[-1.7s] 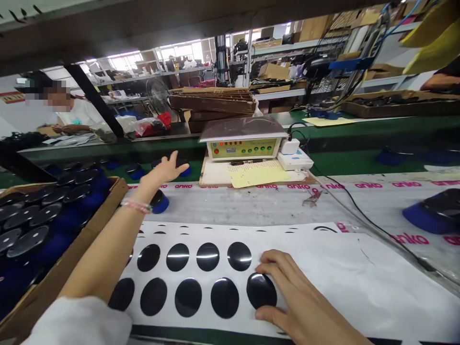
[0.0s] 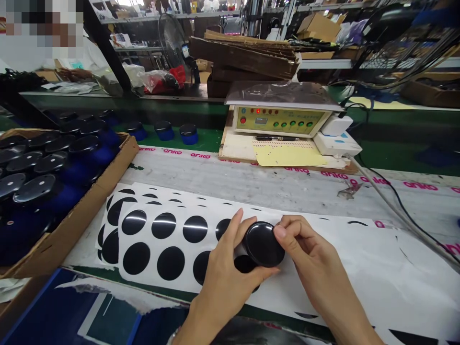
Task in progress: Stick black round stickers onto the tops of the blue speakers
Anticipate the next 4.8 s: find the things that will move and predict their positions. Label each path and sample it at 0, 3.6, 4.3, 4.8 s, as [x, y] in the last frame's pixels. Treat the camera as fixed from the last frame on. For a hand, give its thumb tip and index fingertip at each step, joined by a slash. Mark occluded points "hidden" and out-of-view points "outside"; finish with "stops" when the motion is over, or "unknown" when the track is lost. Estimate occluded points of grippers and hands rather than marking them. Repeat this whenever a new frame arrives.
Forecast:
white sheet of small black stickers: [280, 273] [281, 169] [262, 173] [262, 173]
left hand: [271, 265]/[240, 208] [194, 156]/[196, 137] outside/[434, 262] [420, 342]/[419, 257]
right hand: [278, 226]/[283, 246] [409, 192]/[426, 155] outside/[434, 298] [457, 321]/[426, 286]

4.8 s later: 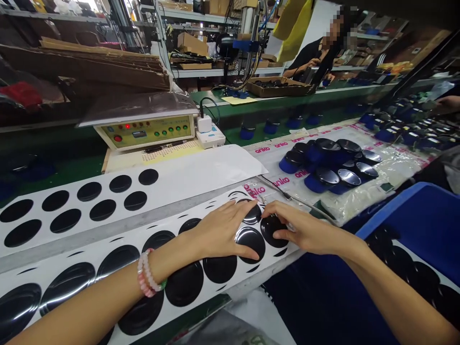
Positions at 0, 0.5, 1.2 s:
large glossy black round sticker: [274, 231] [276, 234] [271, 216]
left hand: [261, 262]/[256, 203] [259, 264]/[256, 206] [252, 209]/[268, 204]
right hand: [275, 233]/[264, 219] [272, 225]/[265, 224] [288, 226]/[289, 213]

